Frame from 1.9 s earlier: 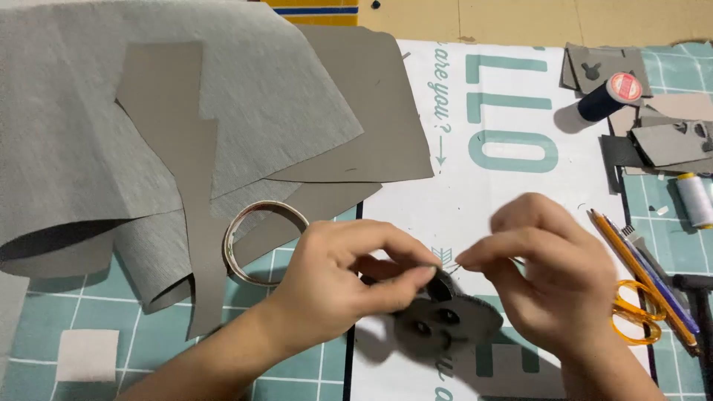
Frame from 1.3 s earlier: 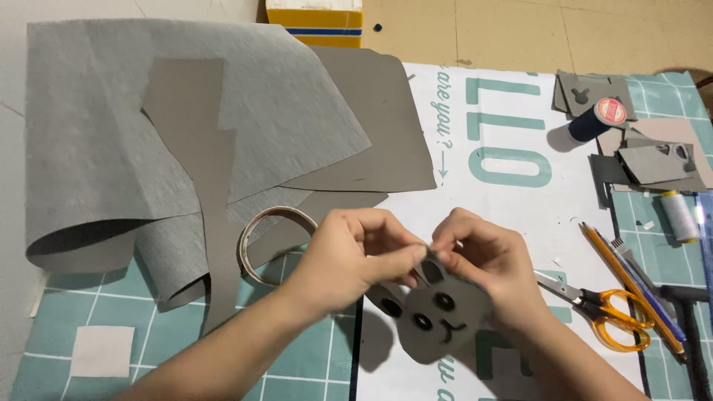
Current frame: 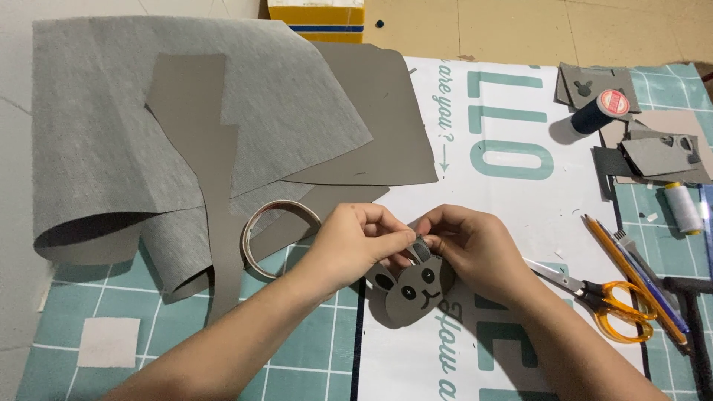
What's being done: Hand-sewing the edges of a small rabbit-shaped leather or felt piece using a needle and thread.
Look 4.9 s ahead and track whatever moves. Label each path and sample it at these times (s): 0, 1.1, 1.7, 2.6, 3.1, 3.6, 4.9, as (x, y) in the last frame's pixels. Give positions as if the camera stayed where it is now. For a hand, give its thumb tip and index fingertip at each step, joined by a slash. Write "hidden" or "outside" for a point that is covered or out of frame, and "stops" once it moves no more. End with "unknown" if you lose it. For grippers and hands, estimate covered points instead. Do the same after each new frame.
gray rabbit-shaped leather piece: (413, 290) (401, 282) (400, 291) (404, 305) (398, 297) (407, 295) (415, 307)
sewing needle with dark thread: (419, 236) (436, 215) (428, 234) (423, 228) (422, 229) (423, 229) (433, 248)
left hand: (412, 242)/(409, 239) (411, 224)/(414, 224) (415, 237)/(418, 236) (419, 247)/(433, 206) (415, 240)/(426, 189) (417, 242)/(421, 186) (418, 251)/(430, 212)
right hand: (420, 241)/(417, 236) (447, 220)/(445, 212) (436, 239)/(430, 237) (454, 211)/(464, 184) (425, 247)/(421, 238) (425, 237)/(423, 231) (447, 245)/(441, 254)

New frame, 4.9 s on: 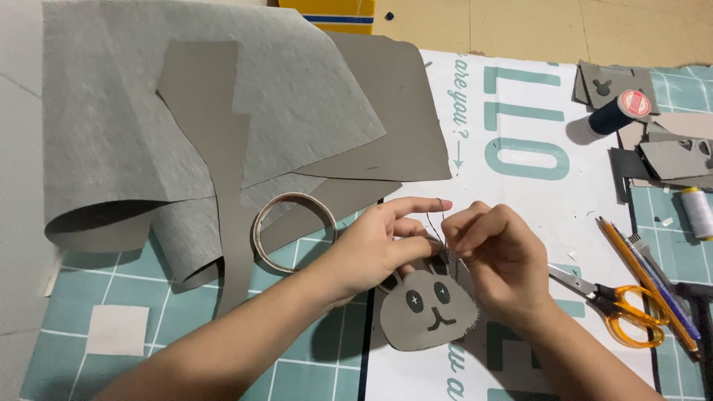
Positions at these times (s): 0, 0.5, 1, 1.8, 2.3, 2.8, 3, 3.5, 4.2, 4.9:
gray rabbit-shaped leather piece: (428, 305) (424, 290) (429, 302) (425, 301) (447, 330) (454, 340) (454, 348) (456, 348) (443, 291) (420, 260)
sewing needle with dark thread: (448, 246) (433, 230) (446, 230) (474, 215) (517, 203) (520, 197) (519, 205) (541, 203) (529, 203) (446, 218)
left hand: (432, 249)/(445, 210) (425, 231)/(433, 197) (436, 247)/(460, 198) (441, 245)/(452, 224) (462, 281)/(474, 262) (467, 294)/(472, 288) (467, 302)/(470, 297) (468, 303)/(474, 296) (440, 236)/(437, 240) (428, 221)/(423, 218)
right hand: (462, 244)/(457, 253) (441, 233)/(442, 230) (454, 229)/(464, 229) (501, 198)/(506, 197) (555, 172)/(563, 177) (570, 173)/(575, 176) (565, 175)/(578, 176) (585, 168)/(604, 175) (592, 167)/(597, 169) (441, 243)/(443, 241)

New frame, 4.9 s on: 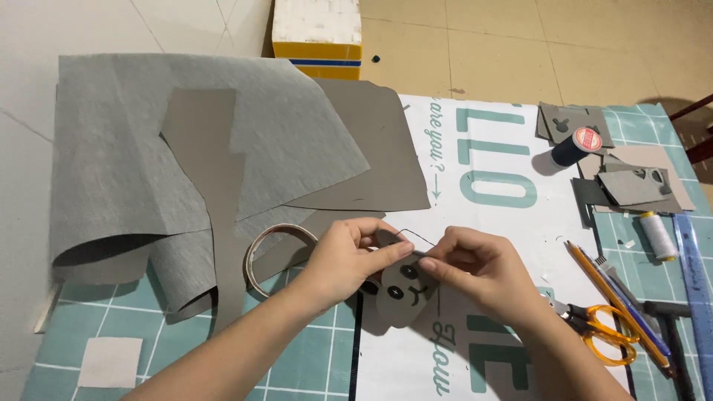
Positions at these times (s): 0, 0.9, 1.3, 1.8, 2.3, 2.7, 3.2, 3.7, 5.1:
gray rabbit-shaped leather piece: (403, 285) (398, 278) (402, 226) (409, 243) (405, 246) (408, 256) (412, 263) (409, 266) (398, 300)
left hand: (408, 248)/(404, 246) (408, 240)/(412, 243) (391, 223)/(366, 172) (399, 242)/(383, 175) (403, 240)/(395, 203) (403, 236)/(406, 219) (414, 247)/(415, 228) (398, 225)/(414, 233) (409, 250)/(406, 250)
right hand: (422, 268)/(424, 267) (432, 257)/(429, 274) (447, 235)/(440, 243) (440, 240)/(439, 243) (442, 234)/(443, 243) (429, 249)/(465, 263) (430, 250)/(452, 265) (426, 254)/(434, 264) (429, 281)/(441, 294)

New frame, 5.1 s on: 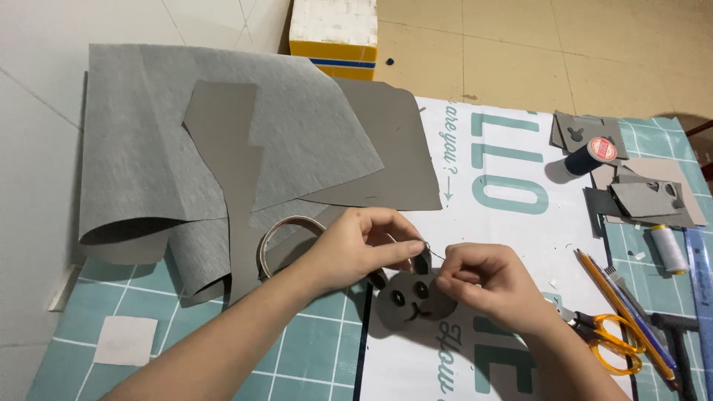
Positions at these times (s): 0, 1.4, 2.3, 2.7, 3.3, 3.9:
gray rabbit-shaped leather piece: (410, 297) (462, 274) (460, 273) (460, 282) (438, 331) (429, 323)
sewing needle with dark thread: (438, 257) (475, 311) (468, 309) (465, 285) (445, 269) (437, 258)
left hand: (423, 249)/(420, 249) (443, 287)/(444, 297) (441, 298)/(444, 301) (444, 276)/(451, 268) (440, 273)/(429, 272) (433, 260)/(424, 262)
right hand: (440, 281)/(451, 295) (490, 298)/(485, 297) (493, 291)/(480, 293) (494, 260)/(476, 274) (456, 268)/(451, 273) (442, 267)/(439, 268)

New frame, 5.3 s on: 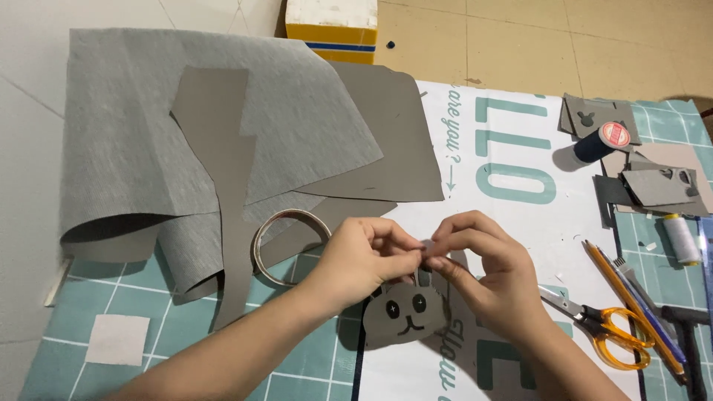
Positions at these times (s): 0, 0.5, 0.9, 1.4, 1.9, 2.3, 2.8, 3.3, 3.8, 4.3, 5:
gray rabbit-shaped leather piece: (404, 310) (421, 334) (429, 351) (434, 356) (437, 335) (434, 301) (423, 289) (422, 277) (434, 266) (459, 271) (463, 255)
sewing needle with dark thread: (426, 252) (476, 254) (506, 258) (528, 253) (521, 241) (446, 249) (434, 252) (444, 246) (498, 240) (473, 258) (478, 287)
left hand: (421, 258)/(421, 254) (444, 281)/(442, 276) (452, 305)/(451, 297) (451, 307)/(449, 299) (447, 291)/(448, 290) (424, 246)/(430, 247) (425, 242)/(427, 246) (419, 227)/(417, 228) (419, 231)/(421, 233) (434, 258)/(443, 256) (451, 279)/(449, 279)
right hand: (431, 260)/(430, 258) (517, 214)/(510, 217) (561, 200)/(556, 203) (595, 193)/(599, 204) (588, 194)/(585, 192) (448, 252)/(441, 263) (439, 272)/(434, 273) (454, 251)/(445, 254) (525, 214)/(506, 176) (503, 235)/(488, 247) (525, 243)/(492, 277)

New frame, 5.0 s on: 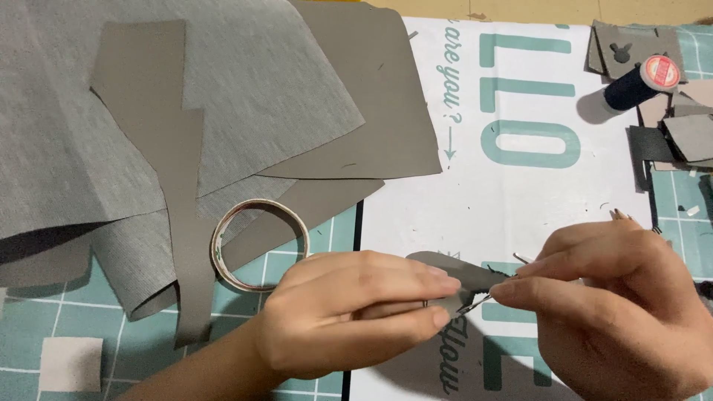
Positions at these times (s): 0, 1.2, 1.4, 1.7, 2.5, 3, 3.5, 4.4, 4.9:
gray rabbit-shaped leather piece: (459, 274) (446, 340) (448, 355) (443, 362) (416, 328) (407, 313) (396, 310) (402, 309) (406, 325)
sewing needle with dark thread: (481, 301) (461, 279) (457, 278) (442, 271) (421, 234) (416, 241) (408, 237) (420, 243) (462, 235)
left hand: (443, 308)/(439, 311) (435, 289)/(442, 280) (437, 290)/(436, 276) (433, 285)/(421, 281) (420, 248)/(414, 248) (409, 247)/(405, 250) (402, 254)/(396, 255) (415, 238)/(404, 244) (421, 264)/(409, 263)
right hand: (544, 240)/(499, 288) (494, 242)/(476, 269) (473, 264)/(467, 275) (460, 270)/(455, 275) (426, 249)/(425, 247) (421, 251)/(414, 252) (424, 253)/(412, 254) (445, 226)/(431, 214) (480, 221)/(476, 225)

